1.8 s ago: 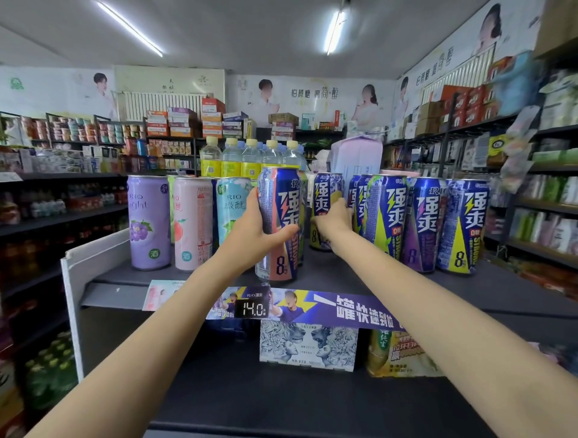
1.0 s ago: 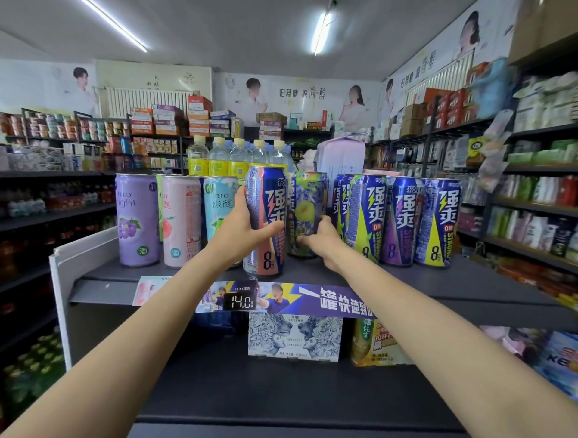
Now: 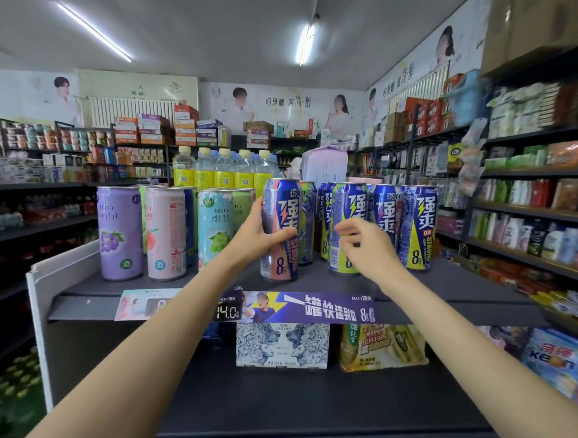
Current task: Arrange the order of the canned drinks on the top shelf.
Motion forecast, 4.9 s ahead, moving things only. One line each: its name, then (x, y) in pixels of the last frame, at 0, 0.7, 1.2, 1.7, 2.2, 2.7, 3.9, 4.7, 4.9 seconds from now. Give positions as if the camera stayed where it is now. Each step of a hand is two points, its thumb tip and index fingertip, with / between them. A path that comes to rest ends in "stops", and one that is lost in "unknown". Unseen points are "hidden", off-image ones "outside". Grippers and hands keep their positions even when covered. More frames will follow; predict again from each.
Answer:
blue and pink RIO Strong can: (281, 229) (304, 228) (308, 227) (308, 227) (306, 228) (305, 228) (305, 228) (310, 227) (310, 227)
left hand: (294, 229)/(278, 200) (309, 264)/(293, 231) (313, 262)/(303, 229) (324, 243)/(292, 206) (323, 254)/(293, 227) (322, 254)/(291, 228) (319, 254)/(292, 230) (175, 231)/(155, 208) (173, 255)/(150, 234)
right hand: (347, 239)/(335, 224) (338, 265)/(352, 248) (334, 262)/(352, 247) (374, 248)/(400, 241) (359, 251)/(398, 236) (403, 235)/(438, 227) (393, 254)/(426, 243) (237, 240)/(256, 216) (196, 253)/(222, 236)

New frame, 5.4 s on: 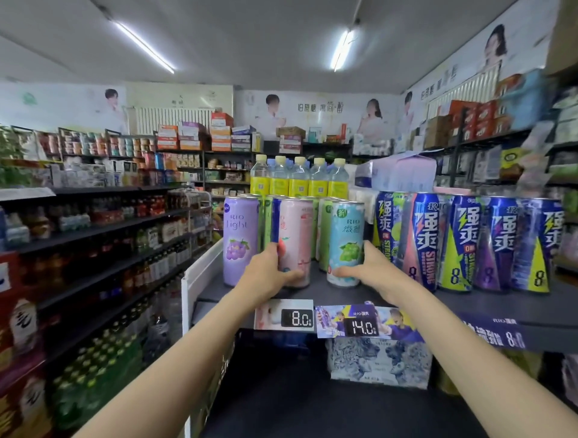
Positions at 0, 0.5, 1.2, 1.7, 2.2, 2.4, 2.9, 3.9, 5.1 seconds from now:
pink peach RIO can: (295, 242) (298, 242) (296, 241) (298, 241) (275, 247) (264, 247) (263, 248) (298, 238) (309, 239)
dark blue RIO Light can: (275, 221) (275, 221) (275, 221) (275, 221) (275, 221) (287, 234) (299, 230) hidden (368, 232)
left hand: (303, 270)/(281, 254) (306, 269)/(283, 254) (308, 267)/(283, 252) (311, 260)/(285, 249) (291, 266)/(259, 250) (281, 267)/(250, 251) (279, 268)/(250, 254) (306, 263)/(293, 239) (314, 273)/(308, 251)
right hand: (330, 274)/(344, 251) (327, 271)/(346, 249) (325, 271)/(346, 253) (332, 277)/(338, 251) (292, 256)/(308, 241) (274, 252)/(297, 234) (284, 248)/(311, 235) (334, 271)/(343, 239) (329, 268)/(346, 251)

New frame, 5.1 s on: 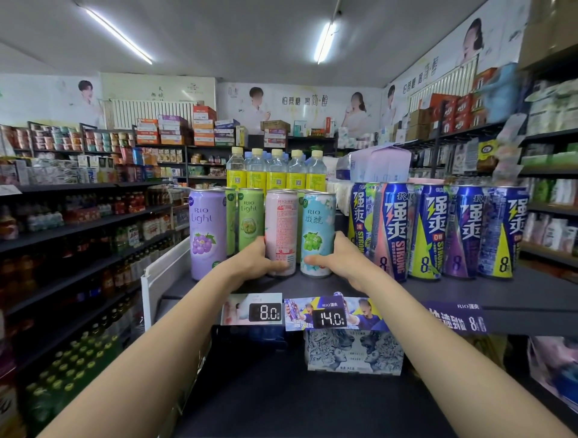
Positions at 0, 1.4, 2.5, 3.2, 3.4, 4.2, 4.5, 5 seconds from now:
lilac grape RIO Light can: (208, 234) (246, 228) (243, 218) (273, 220) (294, 228) (302, 232) (288, 233) (249, 235)
light green RIO can: (229, 223) (229, 223) (219, 215) (229, 226) (240, 226) (246, 225) (244, 225) (252, 226)
left hand: (287, 266)/(282, 244) (255, 258)/(238, 235) (241, 229)/(213, 215) (236, 252)/(222, 225) (251, 254)/(233, 224) (247, 251)/(242, 215) (248, 246)/(229, 212) (251, 264)/(255, 239)
right hand: (302, 260)/(320, 243) (283, 210)/(290, 186) (232, 196)/(247, 188) (278, 190)/(289, 160) (301, 201)/(312, 169) (306, 220)/(314, 194) (293, 222)/(299, 192) (256, 214)/(256, 188)

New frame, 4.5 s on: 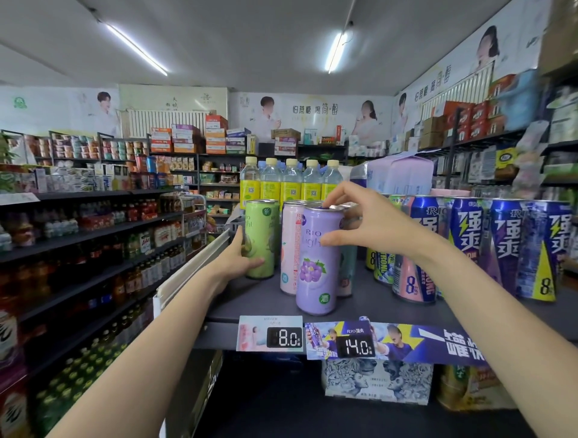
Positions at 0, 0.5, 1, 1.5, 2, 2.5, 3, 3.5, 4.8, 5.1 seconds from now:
pink peach RIO can: (289, 247) (289, 247) (301, 250) (299, 250) (302, 251) (301, 248) stops
light blue RIO can with green grapes: (348, 256) (348, 256) (348, 256) (348, 256) (348, 256) (348, 256) (348, 256) (341, 251) stops
lilac grape RIO Light can: (319, 259) (266, 251) (257, 247) (259, 247) (263, 246) (263, 246) (261, 247) (260, 246) (255, 253) (255, 253)
light green RIO can: (259, 238) (267, 240) (277, 242) hidden hidden hidden hidden hidden hidden hidden
left hand: (263, 261)/(243, 225) (267, 282)/(271, 255) (270, 275)/(253, 249) (272, 276)/(252, 248) (273, 276)/(252, 232) (275, 281)/(249, 223) (266, 277)/(252, 227) (273, 282)/(250, 230) (277, 258)/(262, 235) (315, 260)/(282, 239)
right hand: (315, 240)/(322, 207) (274, 229)/(274, 201) (308, 220)/(303, 202) (289, 214)/(297, 206) (293, 222)/(289, 204) (298, 233)/(293, 201) (295, 230)/(294, 200) (331, 283)/(344, 255) (330, 281)/(336, 255) (328, 280)/(337, 257)

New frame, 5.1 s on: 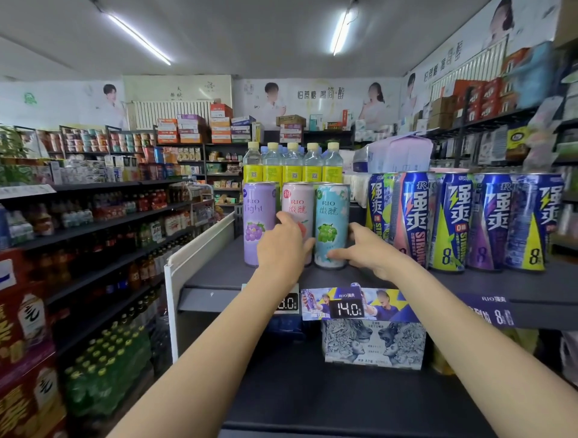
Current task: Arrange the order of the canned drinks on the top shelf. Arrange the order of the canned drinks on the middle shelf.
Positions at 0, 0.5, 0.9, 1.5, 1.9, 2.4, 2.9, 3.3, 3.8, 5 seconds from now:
pink peach RIO can: (299, 221) (298, 221) (298, 224) (296, 244) (296, 244) (296, 244) (296, 244) (296, 244) (296, 244) hidden
light blue RIO can with green grapes: (331, 226) (331, 225) (331, 226) (330, 245) (330, 245) (330, 245) (330, 245) (330, 245) (330, 245) hidden
yellow beer multipack: hidden hidden hidden (484, 333) (484, 333) (484, 333) (484, 333) (484, 333) (484, 332) (494, 382)
left hand: (312, 235)/(281, 216) (310, 239)/(278, 206) (309, 242)/(279, 214) (296, 352)/(308, 340) (297, 426)/(301, 408) (343, 382)/(336, 352) (355, 373)/(332, 353) (410, 384)/(399, 359) (458, 387)/(431, 348) outside/(387, 433)
right hand: (325, 254)/(334, 234) (325, 255)/(334, 235) (324, 255)/(333, 236) (392, 273)/(392, 247) (413, 437)/(409, 406) (403, 385)/(403, 348) (414, 374)/(407, 350) (534, 370)/(543, 356) (518, 367)/(527, 350) outside/(459, 437)

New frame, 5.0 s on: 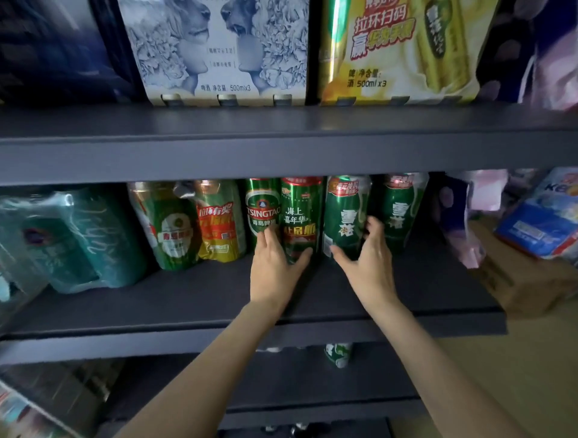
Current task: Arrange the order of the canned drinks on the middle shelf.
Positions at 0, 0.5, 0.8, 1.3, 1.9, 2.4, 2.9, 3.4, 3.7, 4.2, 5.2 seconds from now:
green and red beer can with Chinese slogan: (302, 217) (302, 217) (302, 222) (303, 220) (312, 220) (313, 224) (313, 224) (313, 224) (312, 223) (306, 217) (303, 225)
green Tsingtao beer can: (264, 212) (264, 212) (264, 212) (264, 212) (264, 212) (264, 212) (264, 204) (263, 227) stops
green Snow beer can: (345, 217) (342, 228) (344, 230) (350, 238) (350, 238) (350, 238) (350, 238) (350, 238) (350, 238) (350, 238) (348, 230)
green Snow beer can: (399, 210) (399, 210) (399, 210) (396, 203) (391, 203) (393, 223) stops
left hand: (309, 247)/(275, 222) (311, 240)/(282, 240) (311, 244)/(282, 244) (313, 241)/(281, 236) (320, 240)/(291, 237) (239, 239)/(222, 229) (213, 230)/(194, 217) (226, 230)/(212, 223) (263, 247)/(247, 238) (260, 246)/(246, 229) (261, 246)/(249, 217)
right hand: (330, 244)/(364, 212) (323, 247)/(359, 213) (325, 247)/(364, 216) (368, 244)/(395, 220) (367, 240)/(394, 217) (337, 254)/(358, 228) (248, 227)/(282, 197) (272, 234)/(294, 218) (305, 253)/(325, 244) (301, 238)/(316, 247) (339, 239)/(367, 240)

